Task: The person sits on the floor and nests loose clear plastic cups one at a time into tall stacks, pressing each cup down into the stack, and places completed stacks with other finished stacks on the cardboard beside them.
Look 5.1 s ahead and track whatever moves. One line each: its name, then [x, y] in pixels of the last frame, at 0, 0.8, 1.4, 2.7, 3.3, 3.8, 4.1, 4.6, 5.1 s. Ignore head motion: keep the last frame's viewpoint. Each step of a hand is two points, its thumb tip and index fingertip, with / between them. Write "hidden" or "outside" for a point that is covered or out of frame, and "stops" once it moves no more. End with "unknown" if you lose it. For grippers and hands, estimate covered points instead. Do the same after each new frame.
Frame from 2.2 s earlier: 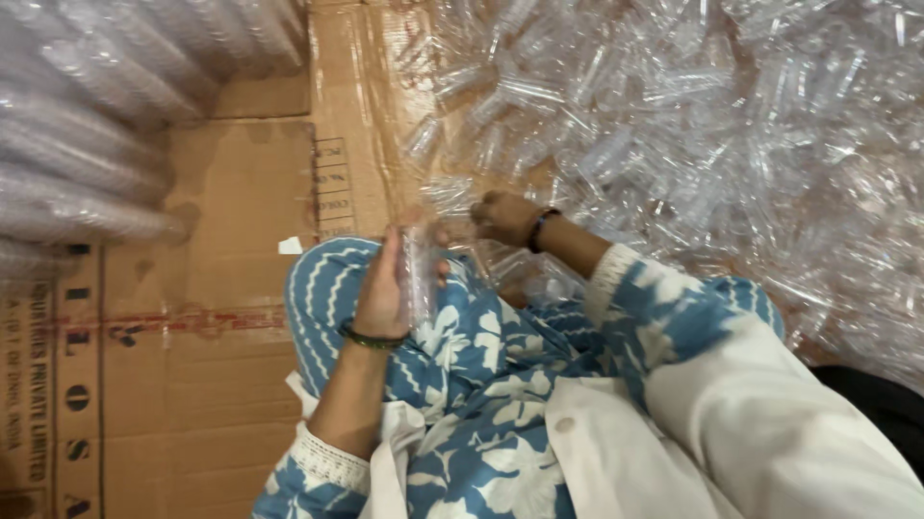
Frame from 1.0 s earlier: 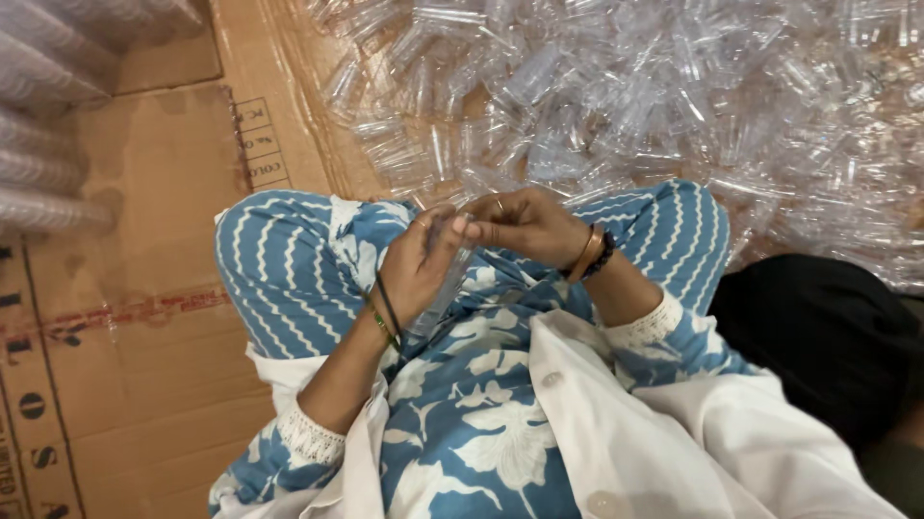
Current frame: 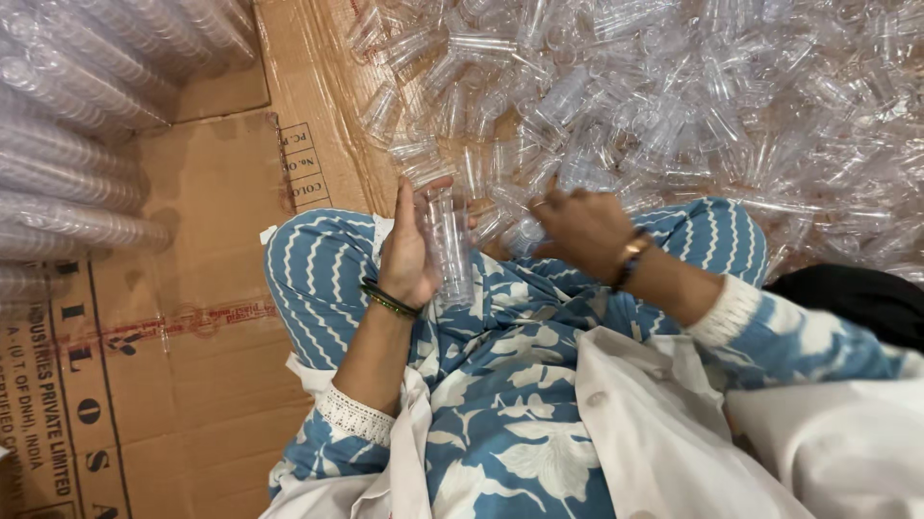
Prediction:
stack of clear plastic cups: [449, 248] [491, 230] [515, 231] [427, 208] [418, 172] [458, 190] [391, 216] [470, 253] [504, 290]
left hand: [401, 184]/[450, 183] [454, 224]/[471, 204] [503, 252]/[504, 211] [406, 155]/[424, 157] [400, 116]/[413, 129] [490, 205]/[469, 158] [355, 185]/[407, 185] [449, 214]/[492, 226] [473, 280]/[506, 276]
right hand: [541, 255]/[546, 211] [521, 225]/[526, 221] [555, 235]/[538, 223] [488, 116]/[477, 102] [475, 55]/[467, 22] [483, 156]/[475, 155] [412, 107]/[428, 112] [510, 185]/[490, 189] [555, 231]/[531, 232]

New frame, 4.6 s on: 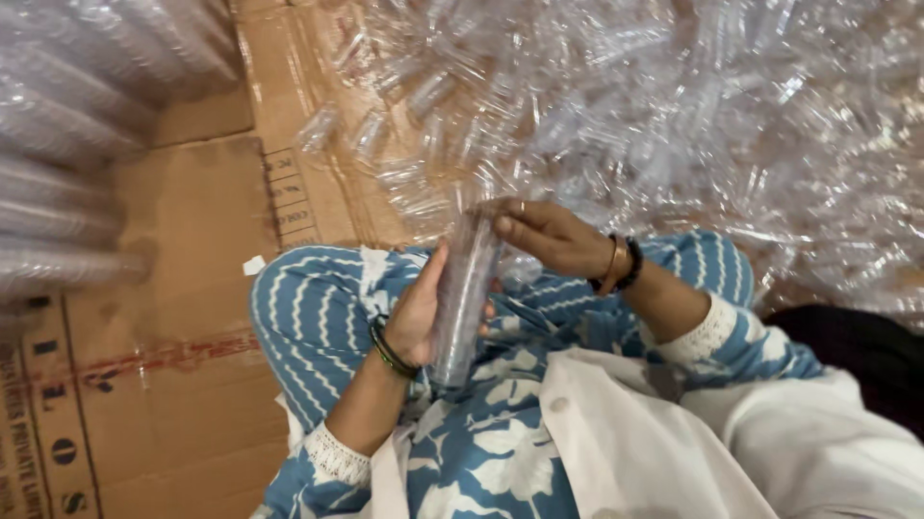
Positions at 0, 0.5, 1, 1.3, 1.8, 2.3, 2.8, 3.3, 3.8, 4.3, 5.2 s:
stack of clear plastic cups: [463, 298] [521, 346] [535, 359] [540, 360] [548, 364] [501, 354] [470, 363] [396, 350] [83, 309] stops
clear plastic cup: [318, 128] [318, 128] [318, 128] [318, 128] [318, 128] [318, 128] [318, 128] [318, 128] [318, 128] [278, 116] hidden
left hand: [441, 250]/[485, 260] [466, 320]/[500, 313] [487, 337]/[493, 316] [458, 312]/[497, 316] [473, 309]/[474, 275] [437, 287]/[487, 289] [433, 281]/[466, 257] [360, 268]/[410, 257] [110, 277]/[131, 259] [272, 244]/[258, 242] [306, 167]/[293, 132]
right hand: [504, 226]/[483, 227] [549, 269]/[525, 267] [535, 278]/[524, 268] [541, 272]/[521, 256] [526, 276]/[522, 271] [521, 259]/[500, 253] [489, 260]/[492, 265] [467, 254]/[459, 229] [471, 204]/[475, 192] [309, 148]/[316, 135] [352, 155]/[340, 157]

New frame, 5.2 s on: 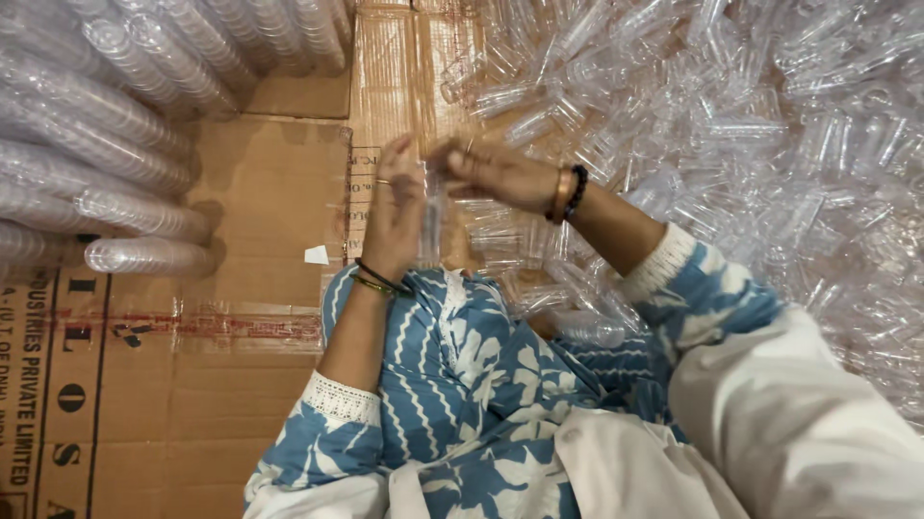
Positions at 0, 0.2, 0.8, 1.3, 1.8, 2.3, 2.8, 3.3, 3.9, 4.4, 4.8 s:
stack of clear plastic cups: [429, 216] [391, 223] [425, 220] [401, 225] [468, 221] [443, 281] [488, 320] [520, 336] [489, 353] [427, 345] [400, 357]
left hand: [413, 181]/[403, 141] [367, 177]/[384, 161] [439, 187]/[411, 148] [374, 180]/[413, 172] [480, 227]/[456, 164] [435, 259]/[450, 227] [535, 347]/[492, 282] [554, 371]/[525, 298] [503, 364]/[477, 288] [393, 335]/[414, 285] [353, 325]/[418, 314]
right hand: [452, 177]/[433, 173] [486, 179]/[459, 176] [476, 171]/[489, 169] [503, 247]/[493, 215] [514, 174]/[501, 157] [576, 184]/[569, 176] [640, 300]/[626, 266] [637, 350]/[619, 283] [716, 321]/[668, 276] [582, 338]/[602, 298] [514, 265]/[500, 241]

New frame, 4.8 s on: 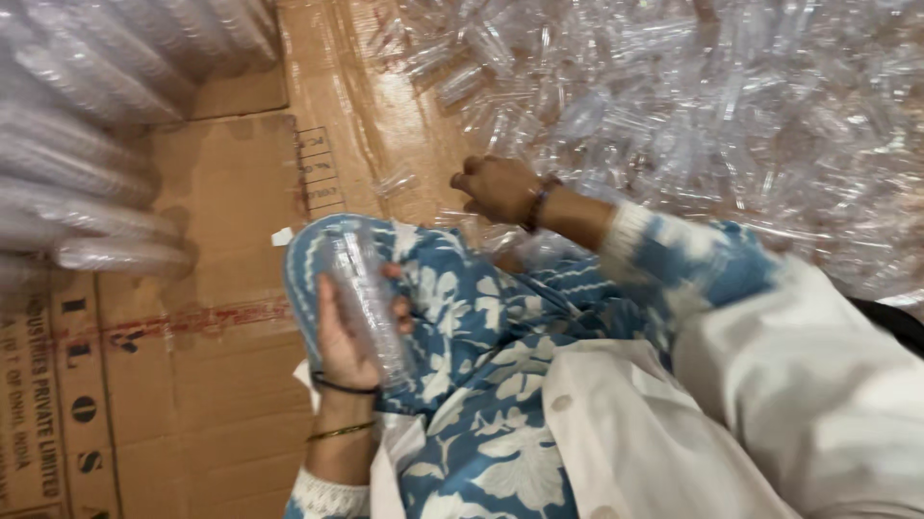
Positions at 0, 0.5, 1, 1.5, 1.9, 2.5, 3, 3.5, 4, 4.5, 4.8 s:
stack of clear plastic cups: [368, 303] [437, 295] [374, 295] [472, 294] [509, 324] [506, 271] [513, 272] [516, 263] [512, 253] [438, 275] [241, 308]
left hand: [317, 279]/[378, 260] [413, 256]/[444, 234] [341, 264]/[390, 249] [456, 263]/[470, 233] [479, 314]/[503, 311] [457, 267]/[488, 268] [465, 274]/[500, 273] [456, 252]/[508, 267] [484, 278]/[486, 227] [453, 281]/[429, 220] [201, 297]/[224, 278]
right hand: [474, 213]/[458, 194] [475, 164]/[472, 181] [427, 195]/[397, 167] [497, 207]/[468, 186] [554, 253]/[543, 243] [586, 224]/[583, 197] [560, 243]/[583, 194] [541, 268]/[595, 180] [508, 298]/[566, 168] [536, 143]/[528, 157] [539, 140]/[529, 157]

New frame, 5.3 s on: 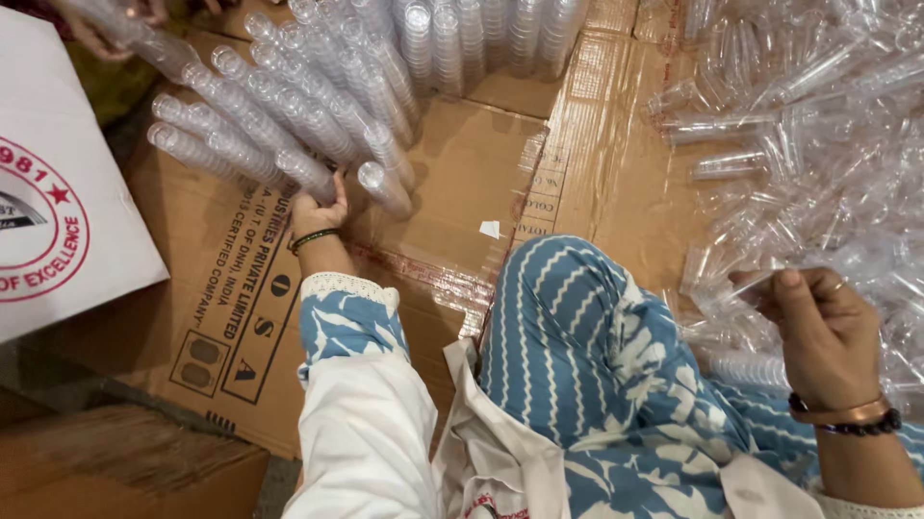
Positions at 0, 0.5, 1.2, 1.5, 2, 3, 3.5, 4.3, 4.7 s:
stack of clear plastic cups: [308, 176] [329, 180] stops
short stack of clear plastic cups: hidden hidden hidden [659, 213] [632, 225] [742, 342] [759, 385] [753, 378] [720, 310]
left hand: [306, 165]/[321, 158] [420, 212]/[368, 202] [409, 208]/[377, 199] [673, 227]/[651, 198] [652, 229]/[634, 181] [730, 296]/[778, 330] [766, 336]/[782, 365] [764, 322]/[778, 353] [717, 255]/[750, 294]
right hand: [787, 277]/[768, 295] [773, 261]/[757, 278] [775, 282]/[773, 267] [714, 204]/[693, 189] [701, 185]/[707, 157] [821, 339]/[799, 330] [831, 372]/[823, 367] [869, 338]/[840, 329] [769, 418]/[779, 383]

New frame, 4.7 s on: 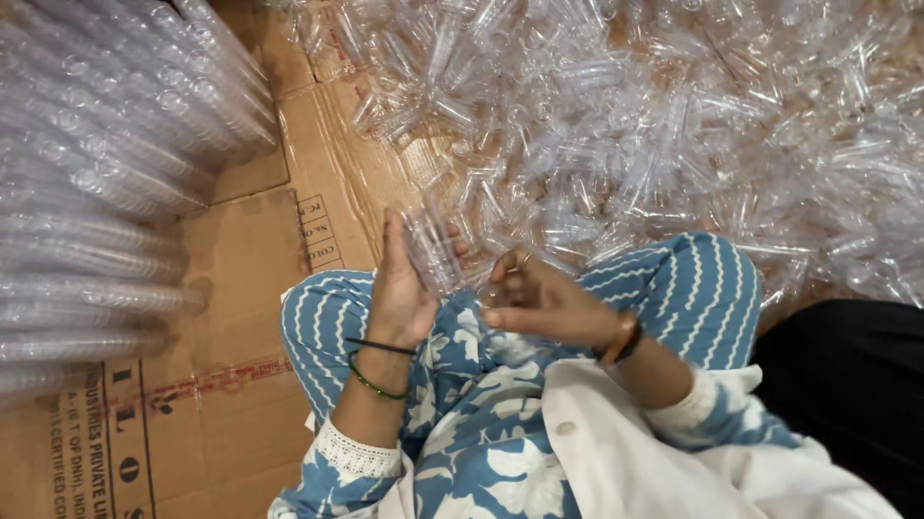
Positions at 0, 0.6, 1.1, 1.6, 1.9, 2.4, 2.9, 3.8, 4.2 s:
short stack of clear plastic cups: [430, 251] [463, 301] [465, 303] [431, 312] [438, 297] [441, 305] [424, 297] [396, 301] [414, 238]
left hand: [391, 216]/[447, 225] [417, 234]/[477, 251] [438, 242]/[479, 246] [401, 248]/[442, 252] [400, 234]/[451, 238] [427, 247]/[453, 242] [380, 224]/[440, 231] [365, 253]/[399, 252] [409, 193]/[393, 176]
right hand: [501, 304]/[499, 275] [479, 224]/[462, 221] [471, 215]/[463, 220] [533, 240]/[555, 191] [514, 293]/[509, 271] [463, 224]/[453, 227] [534, 239]/[551, 185] [428, 192]/[419, 184] [414, 179]/[416, 184]

